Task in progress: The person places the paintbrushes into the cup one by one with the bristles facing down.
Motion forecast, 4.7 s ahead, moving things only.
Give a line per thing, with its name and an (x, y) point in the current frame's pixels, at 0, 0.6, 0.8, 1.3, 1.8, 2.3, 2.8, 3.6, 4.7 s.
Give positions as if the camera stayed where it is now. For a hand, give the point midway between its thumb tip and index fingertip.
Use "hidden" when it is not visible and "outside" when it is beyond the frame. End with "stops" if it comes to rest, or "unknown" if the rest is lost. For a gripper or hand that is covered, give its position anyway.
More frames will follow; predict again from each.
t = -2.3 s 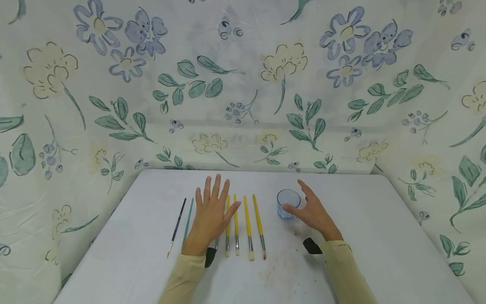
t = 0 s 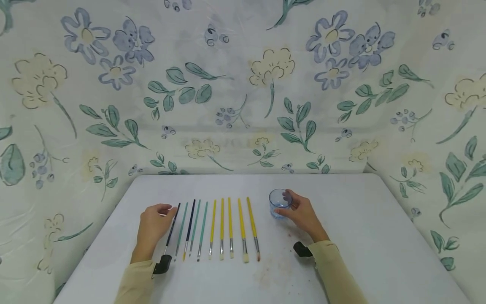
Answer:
dark blue paintbrush with thin white tip: (171, 232) (171, 232) (171, 232) (169, 234) (168, 237) (165, 231) (173, 218) (194, 201) (231, 181)
left hand: (162, 207) (158, 220) (159, 221) (160, 225) (160, 225) (156, 218) (159, 205) (177, 192) (215, 176)

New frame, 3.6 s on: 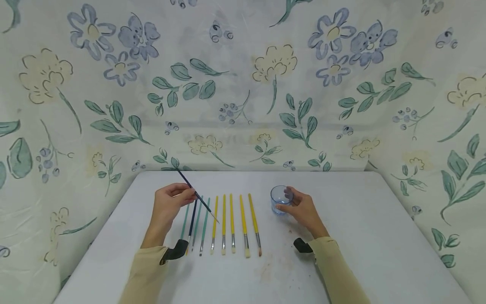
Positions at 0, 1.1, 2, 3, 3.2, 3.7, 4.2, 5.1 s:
dark blue paintbrush with thin white tip: (198, 196) (234, 176) (261, 173) (271, 184) stops
left hand: (181, 187) (218, 171) (245, 168) (257, 180) (258, 182) (257, 184) (252, 185) (204, 181)

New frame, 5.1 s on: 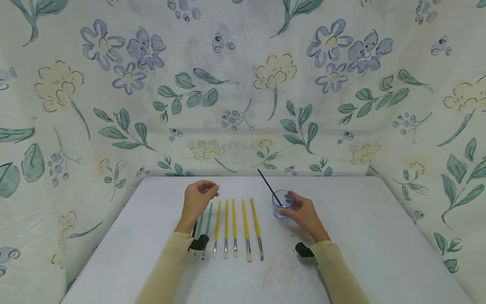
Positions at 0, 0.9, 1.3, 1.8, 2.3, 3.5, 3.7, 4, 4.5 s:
teal paintbrush: (186, 230) (186, 230) (186, 230) (187, 231) (184, 236) (185, 227) (186, 222) (188, 218) (193, 208)
left hand: (206, 185) (175, 210) (178, 216) (177, 218) (177, 221) (171, 214) (171, 210) (173, 207) (177, 200)

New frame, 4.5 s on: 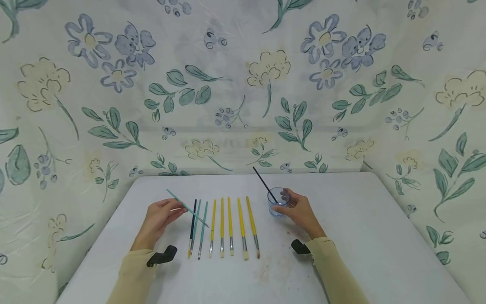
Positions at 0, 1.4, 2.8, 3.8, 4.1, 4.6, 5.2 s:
teal paintbrush: (188, 209) (223, 192) (253, 177) (263, 185) stops
left hand: (171, 200) (202, 184) (235, 170) (248, 180) stops

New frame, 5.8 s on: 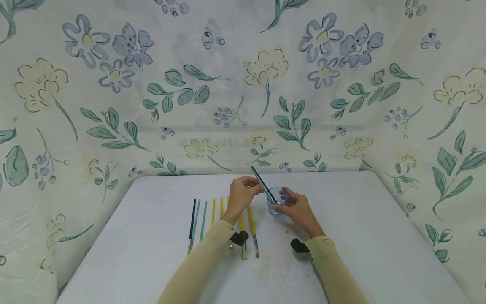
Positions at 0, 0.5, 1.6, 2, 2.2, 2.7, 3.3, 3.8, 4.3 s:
dark purple paintbrush with yellow bristles: (191, 228) (191, 228) (191, 228) (191, 228) (191, 228) (188, 230) (184, 235) (185, 231) (186, 226)
left hand: (249, 183) (246, 186) (186, 197) (179, 209) (179, 211) (177, 216) (175, 220) (173, 215) (173, 208)

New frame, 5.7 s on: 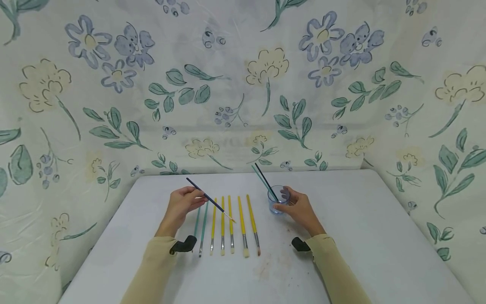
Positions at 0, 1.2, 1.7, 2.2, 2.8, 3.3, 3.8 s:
dark purple paintbrush with yellow bristles: (210, 200) (229, 182) (238, 177) (246, 175) (254, 177) (259, 179) (262, 182)
left hand: (191, 190) (209, 175) (219, 171) (227, 168) (235, 169) (241, 172) (244, 175)

